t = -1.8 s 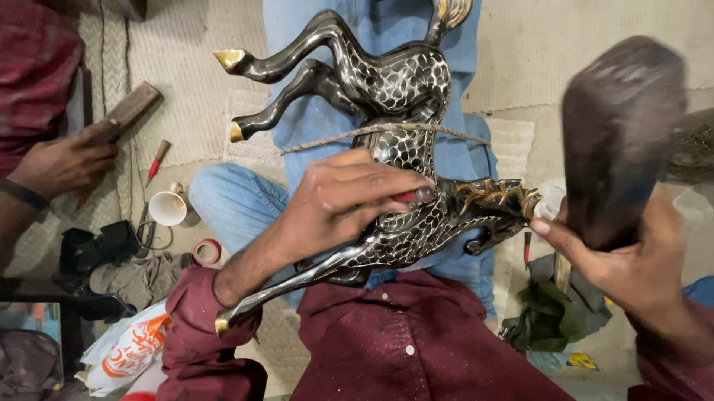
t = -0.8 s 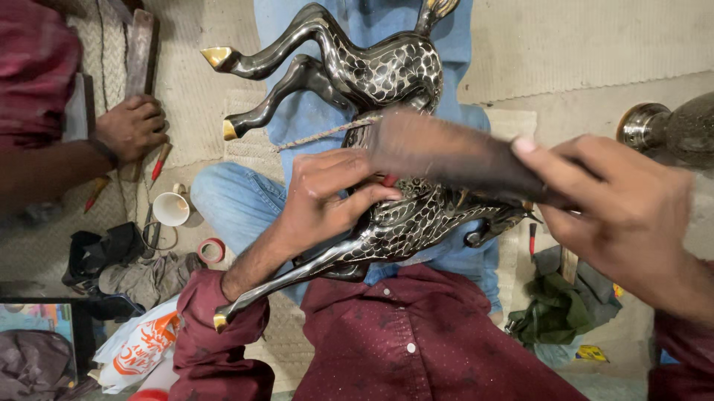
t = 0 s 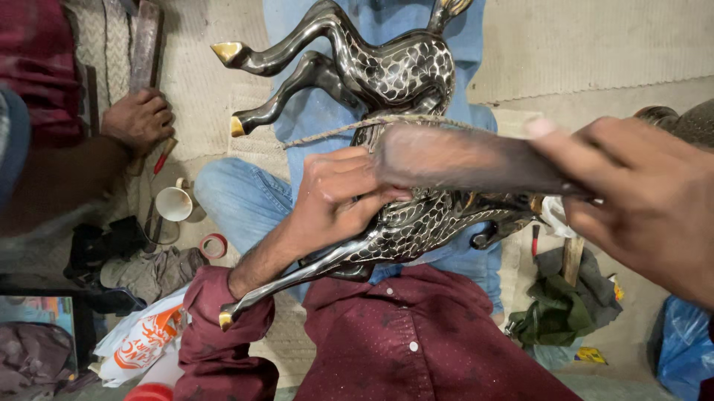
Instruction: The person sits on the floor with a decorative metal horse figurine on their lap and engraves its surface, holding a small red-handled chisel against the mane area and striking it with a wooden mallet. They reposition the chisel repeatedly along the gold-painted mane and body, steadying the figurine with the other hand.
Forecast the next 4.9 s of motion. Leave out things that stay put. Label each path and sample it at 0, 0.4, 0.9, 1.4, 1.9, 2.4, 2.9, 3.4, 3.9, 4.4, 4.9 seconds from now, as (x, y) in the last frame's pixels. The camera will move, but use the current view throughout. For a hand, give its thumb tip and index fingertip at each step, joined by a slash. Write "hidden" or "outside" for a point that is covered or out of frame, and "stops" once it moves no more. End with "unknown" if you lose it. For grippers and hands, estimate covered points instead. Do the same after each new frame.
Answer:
dark wooden mallet bar: (508, 165) (515, 171) (567, 145) (532, 163) (657, 170) (520, 166) (659, 164) (554, 127) (522, 151) (565, 132) (524, 163)
small red-handled chisel: hidden hidden (411, 187) (411, 175) (426, 176) (426, 172) (427, 167) (428, 165) (420, 170) (425, 172) (422, 177)
left hand: (403, 195)/(415, 170) (403, 202)/(412, 177) (402, 201)/(415, 178) (411, 198)/(416, 157) (419, 202)/(441, 155) (424, 198)/(448, 160) (421, 192)/(435, 139) (424, 187)/(431, 142) (422, 187)/(425, 155) (415, 190)/(432, 157) (417, 193)/(433, 160)
right hand: (556, 199)/(548, 117) (576, 201)/(553, 131) (561, 201)/(600, 97) (559, 193)/(578, 127) (575, 199)/(590, 190) (545, 210)/(553, 138) (597, 187)/(610, 176) (555, 183)/(567, 124) (565, 190)/(556, 124) (567, 196)/(568, 150) (569, 196)/(556, 133)

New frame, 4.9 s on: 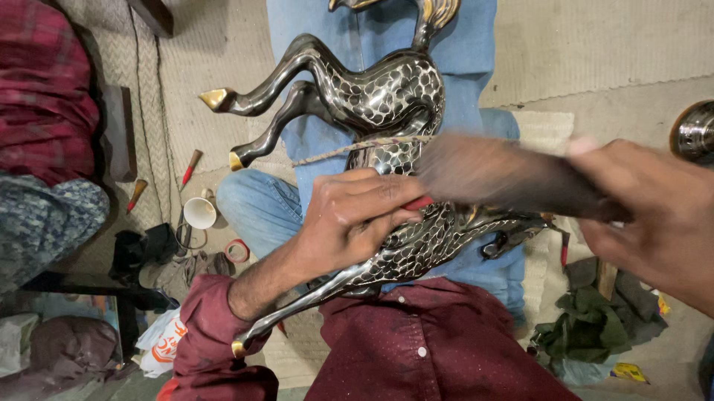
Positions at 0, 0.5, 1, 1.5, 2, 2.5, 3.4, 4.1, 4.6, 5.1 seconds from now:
dark wooden mallet bar: (535, 182) (594, 146) (540, 148) (571, 114) (639, 106) (522, 121) (518, 162) (513, 141) (485, 157) (482, 142)
small red-handled chisel: (417, 204) (425, 203) (401, 191) (421, 186) (403, 191) (403, 190) (406, 193) (368, 187) (371, 200) hidden
left hand: (413, 219)/(427, 188) (407, 218)/(424, 192) (415, 204)/(406, 171) (419, 203)/(418, 170) (418, 199)/(410, 173) (413, 200)/(404, 177) (416, 197)/(418, 176) (397, 192)/(372, 168) (390, 203)/(363, 181) (380, 201)/(350, 182)
right hand: (586, 218)/(570, 151) (576, 208)/(589, 159) (596, 175)/(596, 112) (575, 189)/(573, 100) (575, 183)/(585, 158) (565, 181)/(564, 75) (584, 187)/(553, 105) (566, 181)/(539, 94) (611, 178)/(526, 119) (603, 188)/(533, 94)

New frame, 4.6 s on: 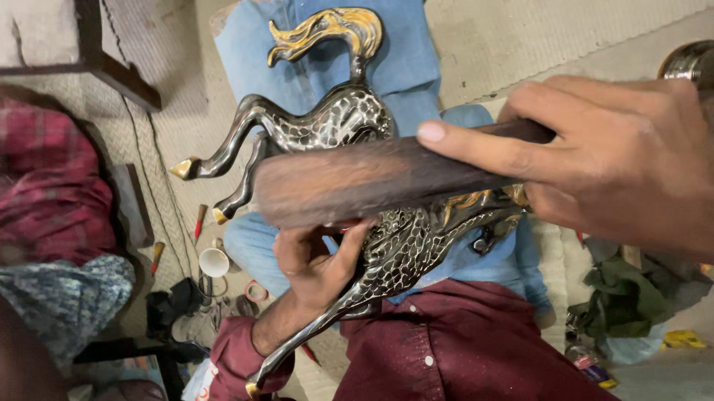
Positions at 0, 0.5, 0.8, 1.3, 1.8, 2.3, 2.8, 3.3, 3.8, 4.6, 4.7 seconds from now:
dark wooden mallet bar: (424, 170) (402, 164) (408, 166) (385, 179) (397, 174) (400, 176) (414, 159) (621, 143) (650, 233) (534, 212) (586, 201)
small red-handled chisel: (344, 226) hidden hidden hidden hidden hidden (352, 206) (317, 201) (384, 221) (386, 243) (386, 245)
left hand: (364, 224)/(330, 211) (357, 223)/(323, 213) (358, 219)/(327, 199) (357, 219)/(338, 205) (362, 215)/(340, 211) (366, 213)/(344, 209) (370, 212)/(352, 198) (335, 218)/(307, 172) (384, 252)/(397, 202) (380, 261)/(404, 234) (379, 263)/(402, 235)
right hand: (549, 163)/(442, 132) (533, 178)/(423, 119) (538, 162)/(415, 131) (515, 151)/(395, 146) (531, 172)/(401, 139) (538, 169)/(413, 132) (528, 172)/(414, 118) (568, 254)/(561, 114) (567, 250)/(634, 203) (557, 230)/(598, 197) (557, 229)/(591, 197)

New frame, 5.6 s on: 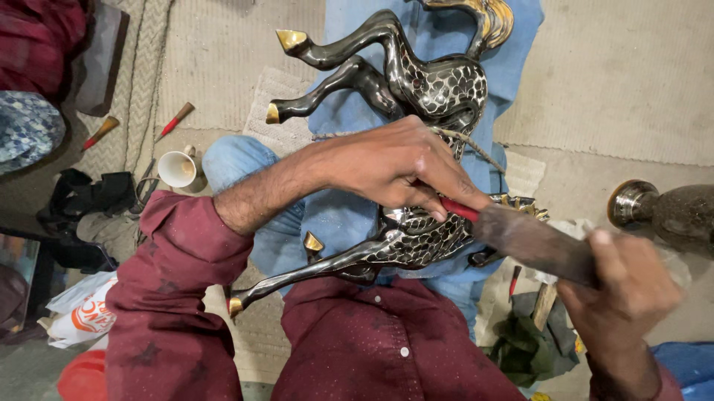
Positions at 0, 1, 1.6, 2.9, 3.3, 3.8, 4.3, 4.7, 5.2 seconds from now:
dark wooden mallet bar: (549, 250) (574, 238) (561, 223) (566, 225) (592, 215) (592, 214) (591, 221) (611, 227) (580, 175)
small red-handled chisel: (461, 211) (472, 205) (485, 179) (495, 193) (496, 191) (496, 192) (496, 195) (491, 197) (380, 162)
left hand: (443, 226)/(497, 208) (448, 219)/(498, 197) (469, 207)/(514, 165) (476, 209)/(522, 179) (477, 210)/(523, 179) (476, 211)/(523, 182) (476, 212)/(522, 185) (468, 209)/(512, 187) (398, 180)/(376, 136)
right hand: (565, 265)/(619, 238) (572, 255)/(604, 232) (544, 252)/(599, 216) (548, 244)/(592, 231) (551, 232)/(595, 208) (558, 239)/(620, 200) (558, 244)/(583, 228) (552, 246)/(583, 226) (533, 263)/(558, 221)

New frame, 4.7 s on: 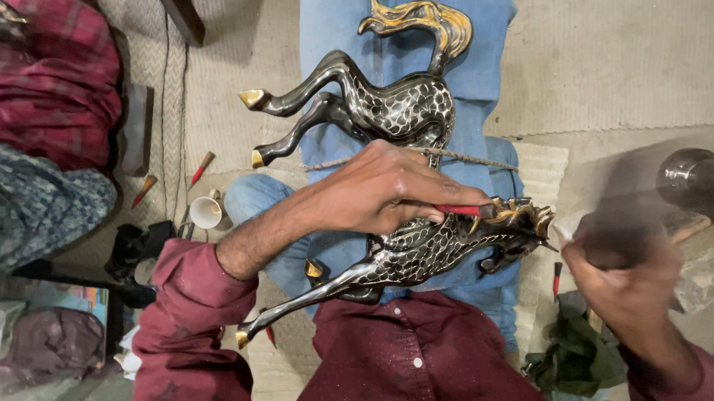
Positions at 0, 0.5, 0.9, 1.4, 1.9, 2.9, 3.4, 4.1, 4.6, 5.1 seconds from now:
dark wooden mallet bar: (619, 217) (572, 167) (499, 184) (459, 201) (451, 191) (430, 171) (472, 184) (454, 169) (470, 176) (416, 167)
small red-handled chisel: (461, 209) (354, 189) (366, 204) hidden hidden hidden hidden hidden hidden hidden
left hand: (441, 223)/(479, 196) (377, 201)/(343, 166) (384, 213)/(351, 194) (374, 216)/(342, 179) (370, 221)/(340, 187) (385, 212)/(383, 198) (380, 215)/(364, 191) (378, 213)/(377, 197) (365, 207)/(353, 179) (368, 218)/(378, 202)
right hand: (558, 245)/(587, 220) (536, 266)/(557, 218) (564, 252)/(558, 174) (520, 209)/(438, 161) (540, 195)/(434, 159) (544, 219)/(453, 147) (548, 199)/(451, 149) (553, 211)/(479, 133) (556, 203)/(453, 141) (562, 161)/(475, 108)

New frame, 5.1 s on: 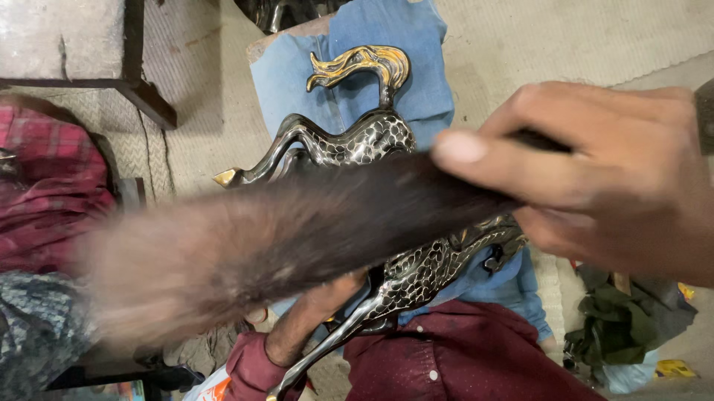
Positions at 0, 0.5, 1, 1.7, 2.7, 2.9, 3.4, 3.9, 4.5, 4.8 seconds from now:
dark wooden mallet bar: (379, 214) (352, 211) (409, 194) (405, 195) (504, 138) (549, 166) (555, 193) (654, 181) (559, 198) (585, 210)
small red-handled chisel: hidden hidden hidden hidden (277, 242) (262, 295) (331, 361) (428, 206) (452, 217) (455, 221)
left hand: (366, 249)/(370, 233) (362, 248)/(357, 229) (368, 238)/(349, 219) (369, 237)/(340, 217) (299, 248)/(268, 223) (284, 306)/(253, 276) (354, 374)/(343, 345) (434, 234)/(431, 177) (451, 243)/(467, 192) (450, 242)/(473, 195)
right hand: (509, 172)/(409, 158) (482, 189)/(395, 158) (506, 188)/(387, 163) (506, 193)/(391, 154) (515, 183)/(509, 113) (528, 206)/(528, 164) (540, 233)/(544, 192) (634, 273)/(618, 225) (551, 252)/(577, 194) (566, 244)/(598, 208)

